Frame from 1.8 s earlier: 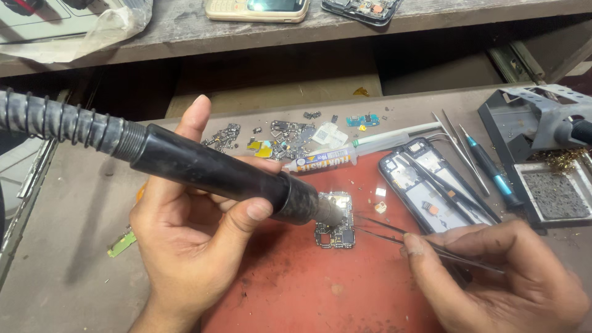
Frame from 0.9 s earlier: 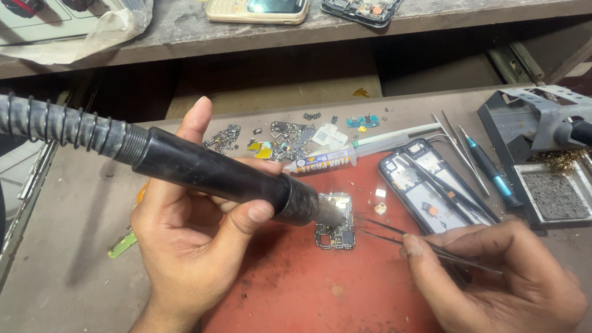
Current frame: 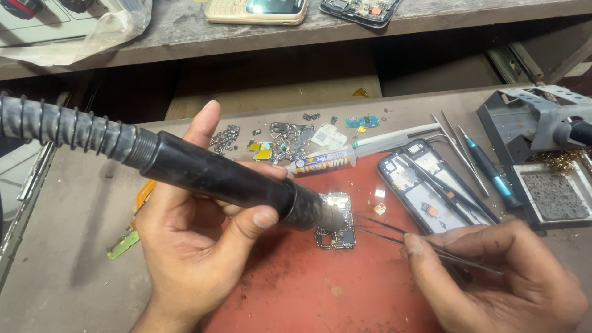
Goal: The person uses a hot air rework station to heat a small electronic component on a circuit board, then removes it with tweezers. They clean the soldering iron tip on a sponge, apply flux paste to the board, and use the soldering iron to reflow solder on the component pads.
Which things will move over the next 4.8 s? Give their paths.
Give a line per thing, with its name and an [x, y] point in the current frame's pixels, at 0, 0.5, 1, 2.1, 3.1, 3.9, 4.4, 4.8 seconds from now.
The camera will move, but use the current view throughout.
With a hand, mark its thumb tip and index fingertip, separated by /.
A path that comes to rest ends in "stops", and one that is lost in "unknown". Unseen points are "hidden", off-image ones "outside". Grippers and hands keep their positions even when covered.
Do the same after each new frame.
black hot air gun handle: [229, 180] [229, 180] [228, 181] [225, 179] [224, 175] [203, 170] [206, 172] [208, 173]
straight metal tweezers: [435, 249] [437, 247] [437, 246] [442, 242] [480, 228] [434, 216] stops
left hand: [273, 206]/[208, 111] [273, 202]/[210, 116] [274, 202]/[209, 111] [271, 204]/[204, 111] [273, 196]/[204, 109] [250, 189]/[180, 110] [254, 190]/[184, 112] [256, 190]/[185, 111]
right hand: [419, 244]/[446, 252] [424, 240]/[450, 250] [421, 239]/[448, 249] [427, 235]/[458, 244] [471, 222]/[485, 214] [429, 215]/[436, 204] [425, 209]/[433, 201] [428, 210]/[434, 201]

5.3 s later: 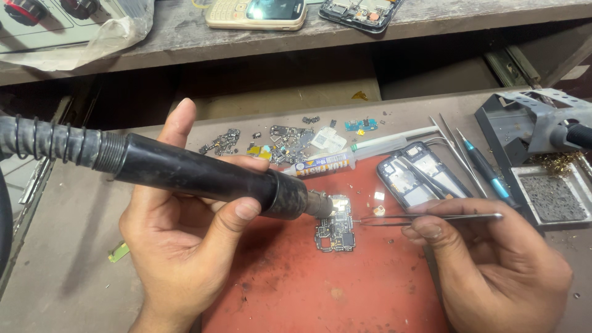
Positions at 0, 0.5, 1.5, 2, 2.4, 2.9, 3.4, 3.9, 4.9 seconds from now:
black hot air gun handle: [208, 178] [209, 178] [197, 175] [209, 181] [195, 175] [200, 180] [195, 173] [193, 173] [191, 175]
straight metal tweezers: [433, 218] [436, 219] [465, 222] [485, 215] [473, 218] [500, 211] [488, 227] [477, 229] [472, 230]
left hand: [256, 194]/[184, 115] [255, 195]/[188, 118] [246, 191]/[174, 114] [252, 205]/[187, 109] [244, 189]/[173, 110] [247, 204]/[184, 111] [246, 191]/[178, 114] [237, 188]/[168, 104] [238, 189]/[170, 115]
right hand: [427, 215]/[433, 206] [429, 214]/[435, 206] [457, 221]/[469, 214] [474, 209]/[498, 199] [450, 218]/[476, 200] [471, 208]/[497, 193] [463, 222]/[495, 206] [449, 223]/[478, 208] [446, 226]/[471, 212]

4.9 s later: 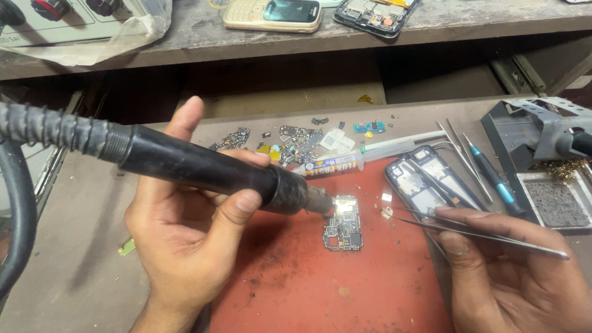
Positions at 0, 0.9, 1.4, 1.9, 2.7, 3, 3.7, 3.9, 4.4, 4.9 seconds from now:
black hot air gun handle: [211, 170] [213, 169] [222, 172] [176, 167] outside outside outside outside outside outside
straight metal tweezers: [481, 234] [478, 231] [472, 233] [489, 232] [227, 35] outside outside outside outside outside
left hand: [256, 185]/[193, 112] [261, 185]/[193, 107] [267, 192]/[205, 104] [224, 182]/[150, 108] outside unknown
right hand: [455, 229]/[481, 216] [447, 227]/[473, 211] [440, 223]/[464, 207] [461, 223]/[483, 209] [222, 50]/[226, 29] outside outside outside outside outside

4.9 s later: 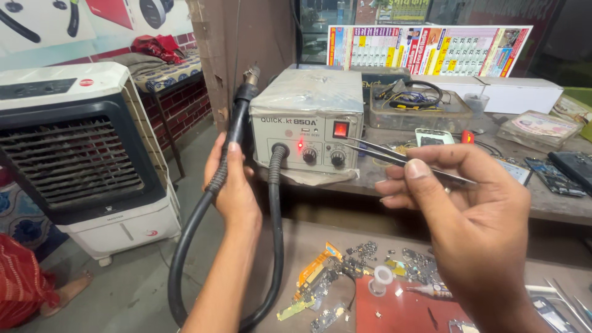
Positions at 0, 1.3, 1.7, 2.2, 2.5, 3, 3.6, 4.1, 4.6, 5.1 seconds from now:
black hot air gun handle: [239, 116] [247, 126] hidden hidden hidden hidden hidden hidden hidden hidden
straight metal tweezers: [409, 163] outside outside outside outside outside outside outside stops
left hand: [234, 146]/[225, 136] [344, 150]/[348, 102] outside/[545, 301] outside outside outside outside outside outside outside
right hand: [416, 165]/[406, 156] outside outside outside outside outside outside outside outside outside

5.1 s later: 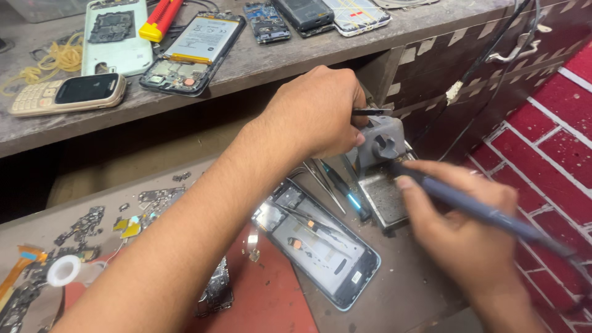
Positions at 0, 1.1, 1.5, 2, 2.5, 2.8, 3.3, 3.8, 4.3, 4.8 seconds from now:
straight metal tweezers: [365, 112] [365, 114] [365, 112] [365, 116] [366, 115] [365, 117] [183, 120] [44, 225] [64, 238] [45, 218]
blue soldering iron: [467, 203] [468, 201] [473, 204] [459, 209] [477, 209] [487, 207] [448, 235] [359, 229] [341, 235] [348, 230]
white plastic solder wire spool: [72, 272] [72, 272] [72, 272] [72, 272] [72, 272] [72, 272] [72, 272] [72, 272] [102, 264] [95, 220]
left hand: [358, 142]/[357, 124] [356, 145]/[355, 126] [357, 141]/[355, 124] [356, 144]/[355, 129] [356, 145]/[353, 129] [355, 143]/[353, 127] [198, 143]/[203, 117] [70, 235]/[82, 208] [82, 262]/[92, 231] [83, 240]/[90, 213]
right hand: [406, 179]/[409, 159] [401, 187]/[402, 171] [404, 186]/[401, 167] [405, 185]/[410, 167] [407, 188]/[405, 170] [428, 195]/[420, 184] [454, 230]/[421, 211] [386, 203]/[352, 208] [358, 216]/[343, 212] [349, 219]/[332, 201]

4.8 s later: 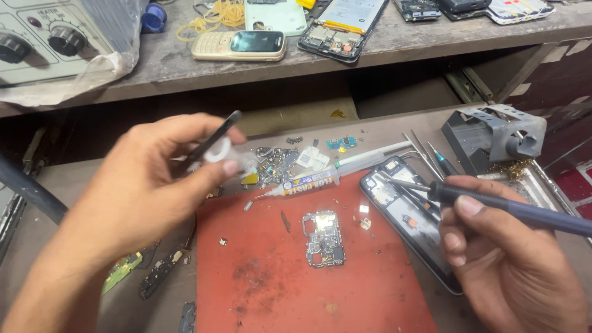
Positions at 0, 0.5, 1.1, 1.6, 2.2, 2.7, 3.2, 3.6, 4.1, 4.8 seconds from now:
straight metal tweezers: [208, 143] [312, 168] [322, 179] [323, 179] [323, 181] [323, 182] [323, 182] [323, 182] [323, 182] [214, 157]
blue soldering iron: [509, 208] [519, 217] [518, 222] [518, 222] [516, 222] [518, 223] [517, 223] [516, 223] [516, 224] [508, 223]
white plastic solder wire spool: [228, 157] [347, 173] [352, 187] [352, 187] [353, 188] [352, 189] [353, 189] [354, 188] [353, 188] [232, 176]
left hand: [235, 169]/[236, 148] [350, 182]/[352, 135] [355, 194]/[354, 148] [355, 196]/[354, 150] [355, 197]/[354, 151] [353, 198]/[355, 153] [354, 197]/[356, 150] [354, 197]/[355, 150] [354, 196]/[356, 153] [228, 186]/[221, 152]
right hand: [476, 204]/[452, 184] [482, 215]/[463, 195] [477, 220]/[455, 203] [476, 220]/[456, 203] [473, 220]/[455, 205] [474, 220]/[449, 205] [472, 221]/[449, 206] [473, 222]/[449, 205] [472, 222]/[449, 206] [475, 224]/[453, 202]

